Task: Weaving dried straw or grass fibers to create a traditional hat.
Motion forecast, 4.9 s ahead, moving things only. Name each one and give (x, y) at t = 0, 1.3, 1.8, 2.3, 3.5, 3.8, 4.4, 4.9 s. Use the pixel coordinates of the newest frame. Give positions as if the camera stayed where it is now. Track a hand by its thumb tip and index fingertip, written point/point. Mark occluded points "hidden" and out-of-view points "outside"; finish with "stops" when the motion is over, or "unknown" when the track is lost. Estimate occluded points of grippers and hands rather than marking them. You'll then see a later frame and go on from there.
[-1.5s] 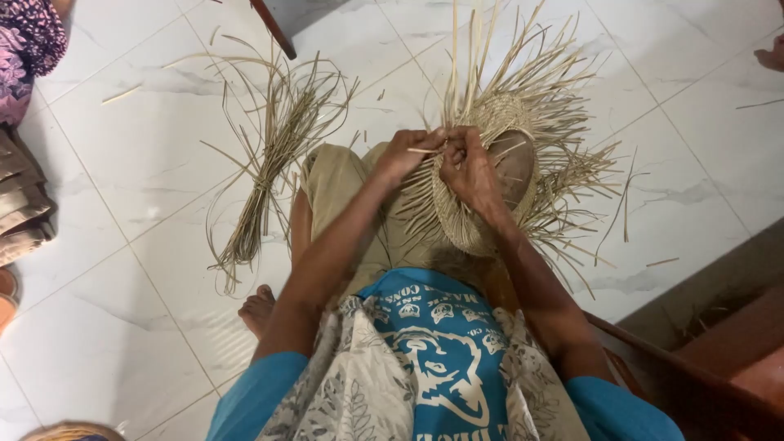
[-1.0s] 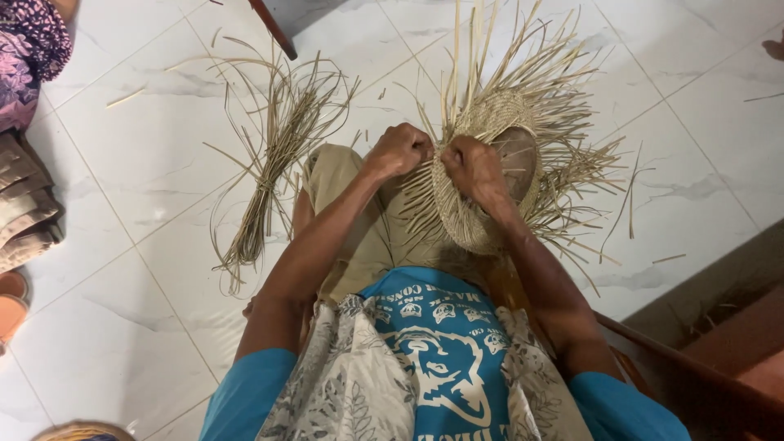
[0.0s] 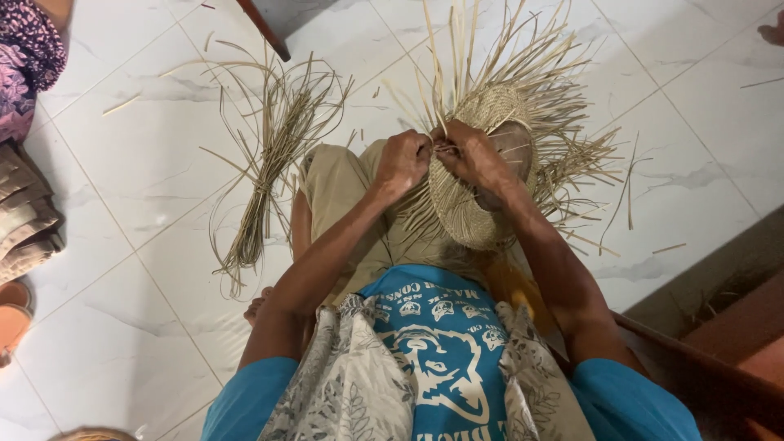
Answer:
partly woven straw hat: (490, 159) (494, 168) (499, 175) (500, 175) (495, 171) (494, 166) stops
left hand: (425, 152)/(431, 155) (435, 156)/(436, 157) (439, 162)/(443, 162) (444, 162)/(449, 165) (440, 156)/(434, 148) (441, 147)/(442, 145) (425, 144)/(428, 150) (431, 146)/(435, 148)
right hand: (435, 159)/(433, 144) (447, 158)/(442, 160) (454, 157)/(450, 152) (445, 153)/(447, 149) (446, 156)/(446, 148) (438, 155)/(428, 129) (435, 166)/(445, 164) (446, 139)/(449, 136)

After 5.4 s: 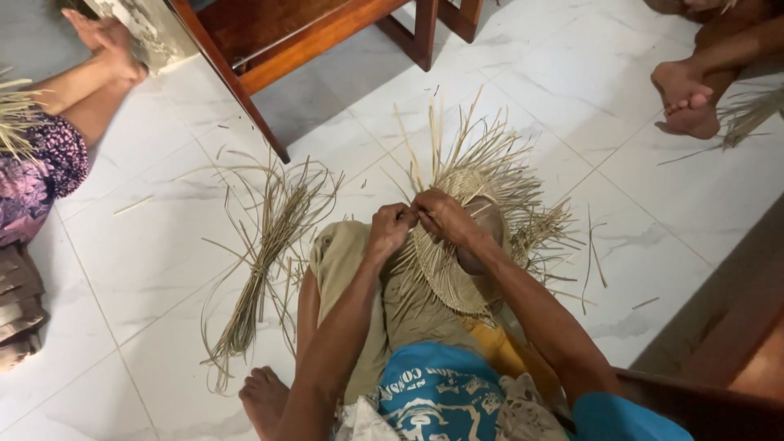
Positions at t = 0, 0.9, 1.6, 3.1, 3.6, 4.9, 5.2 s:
right hand: (417, 213)/(415, 209) (416, 203)/(416, 202) (417, 224)/(414, 224) (453, 219)/(452, 200) (456, 222)/(454, 206) stops

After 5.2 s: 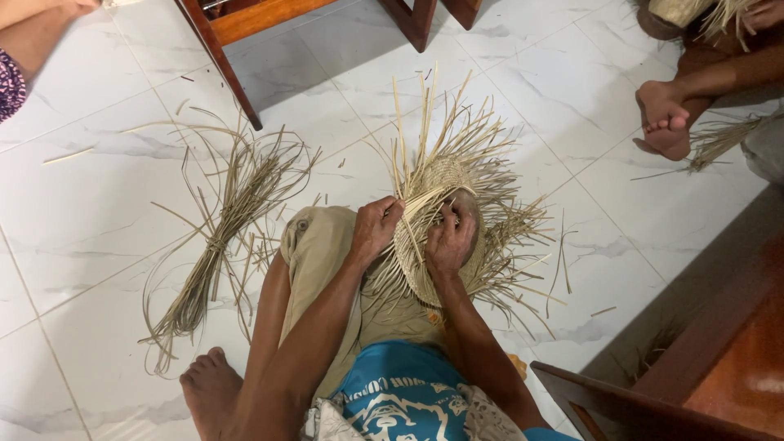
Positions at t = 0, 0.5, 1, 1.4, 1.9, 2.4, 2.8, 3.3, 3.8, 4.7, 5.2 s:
left hand: (399, 202)/(398, 220) (396, 200)/(401, 214) (401, 207)/(394, 190) (399, 197)/(386, 183) (375, 183)/(384, 194) (362, 188)/(378, 197) (370, 190)/(383, 198) (378, 196)/(386, 203) (383, 198)/(386, 201) (396, 237)/(393, 226) (391, 229)/(400, 227)
right hand: (442, 223)/(440, 207) (441, 223)/(441, 207) (440, 223)/(438, 207) (440, 223)/(437, 207) (441, 222)/(439, 205) (443, 222)/(440, 203) (445, 220)/(441, 201) (444, 219)/(441, 201) (445, 218)/(442, 199) (454, 194)/(463, 178) (447, 206)/(457, 189)

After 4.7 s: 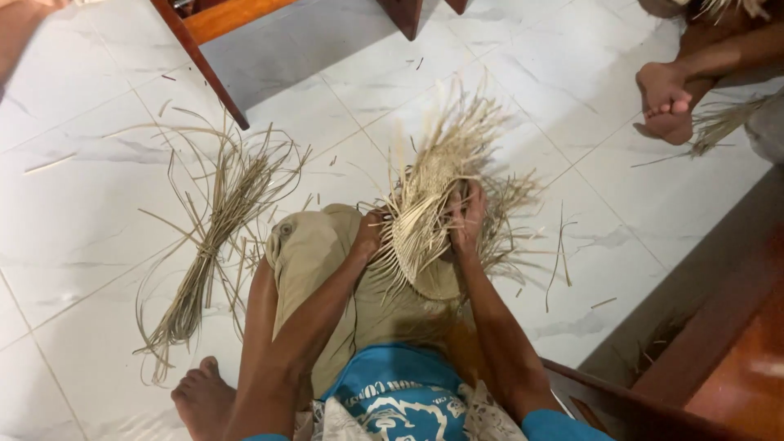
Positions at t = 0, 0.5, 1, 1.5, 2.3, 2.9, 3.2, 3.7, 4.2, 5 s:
partly woven straw hat: (439, 218) (434, 220) (441, 229) (442, 227) (440, 230) (431, 232) (433, 221) (433, 226) (428, 227) (425, 230)
left hand: (399, 230)/(396, 219) (393, 223)/(402, 220) (404, 227)/(411, 226) (401, 235)/(403, 218) (389, 227)/(390, 219) (391, 221)/(394, 219) (385, 224)/(388, 224) (379, 219)/(384, 223) (389, 235)/(393, 226) (355, 237)/(361, 253)
right hand: (455, 188)/(464, 170) (448, 200)/(458, 181) (461, 222)/(477, 204) (465, 221)/(479, 202) (460, 221)/(463, 206) (449, 209)/(466, 199) (448, 203)/(466, 189) (452, 209)/(465, 193) (450, 222)/(465, 203) (505, 210)/(498, 192)

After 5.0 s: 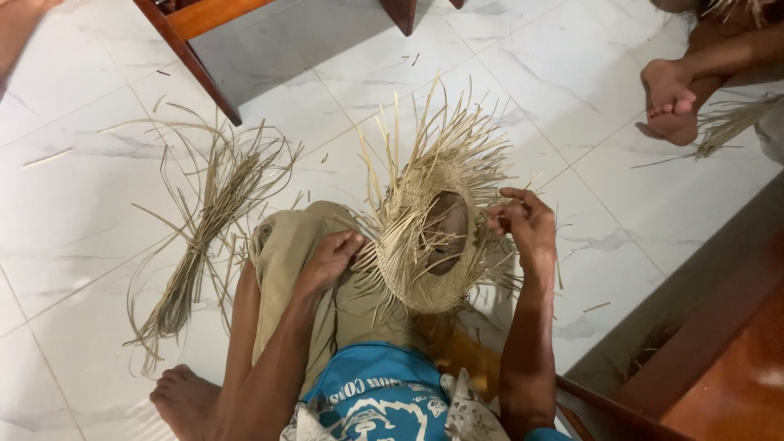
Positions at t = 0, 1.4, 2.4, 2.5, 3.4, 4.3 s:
partly woven straw hat: (429, 230) (439, 218) stops
left hand: (358, 237)/(364, 253) (386, 230)/(390, 230) (394, 228)/(396, 229) (392, 227)/(395, 224) (392, 219)/(389, 223) (389, 230)/(386, 232)
right hand: (511, 209)/(505, 191) (392, 234)/(388, 227) (395, 226)/(397, 223) (394, 225)/(398, 223) (403, 224)/(403, 213) (404, 227)/(400, 218)

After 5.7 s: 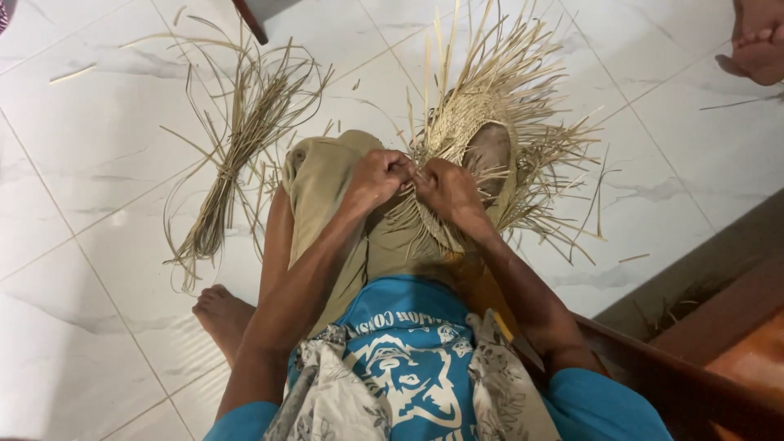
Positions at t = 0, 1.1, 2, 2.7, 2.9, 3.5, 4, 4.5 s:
left hand: (409, 171)/(410, 171) (407, 165)/(414, 167) (407, 172)/(413, 175) (412, 181)/(412, 186) (406, 171)/(410, 177) (421, 171)/(411, 160) (411, 176)/(419, 179) (398, 177)/(398, 181)
right hand: (414, 187)/(427, 183) (425, 172)/(424, 168) (425, 184)/(419, 187) (419, 174)/(421, 169) (429, 197)/(429, 197) (426, 177)/(424, 164) (409, 194)/(399, 187) (417, 188)/(422, 186)

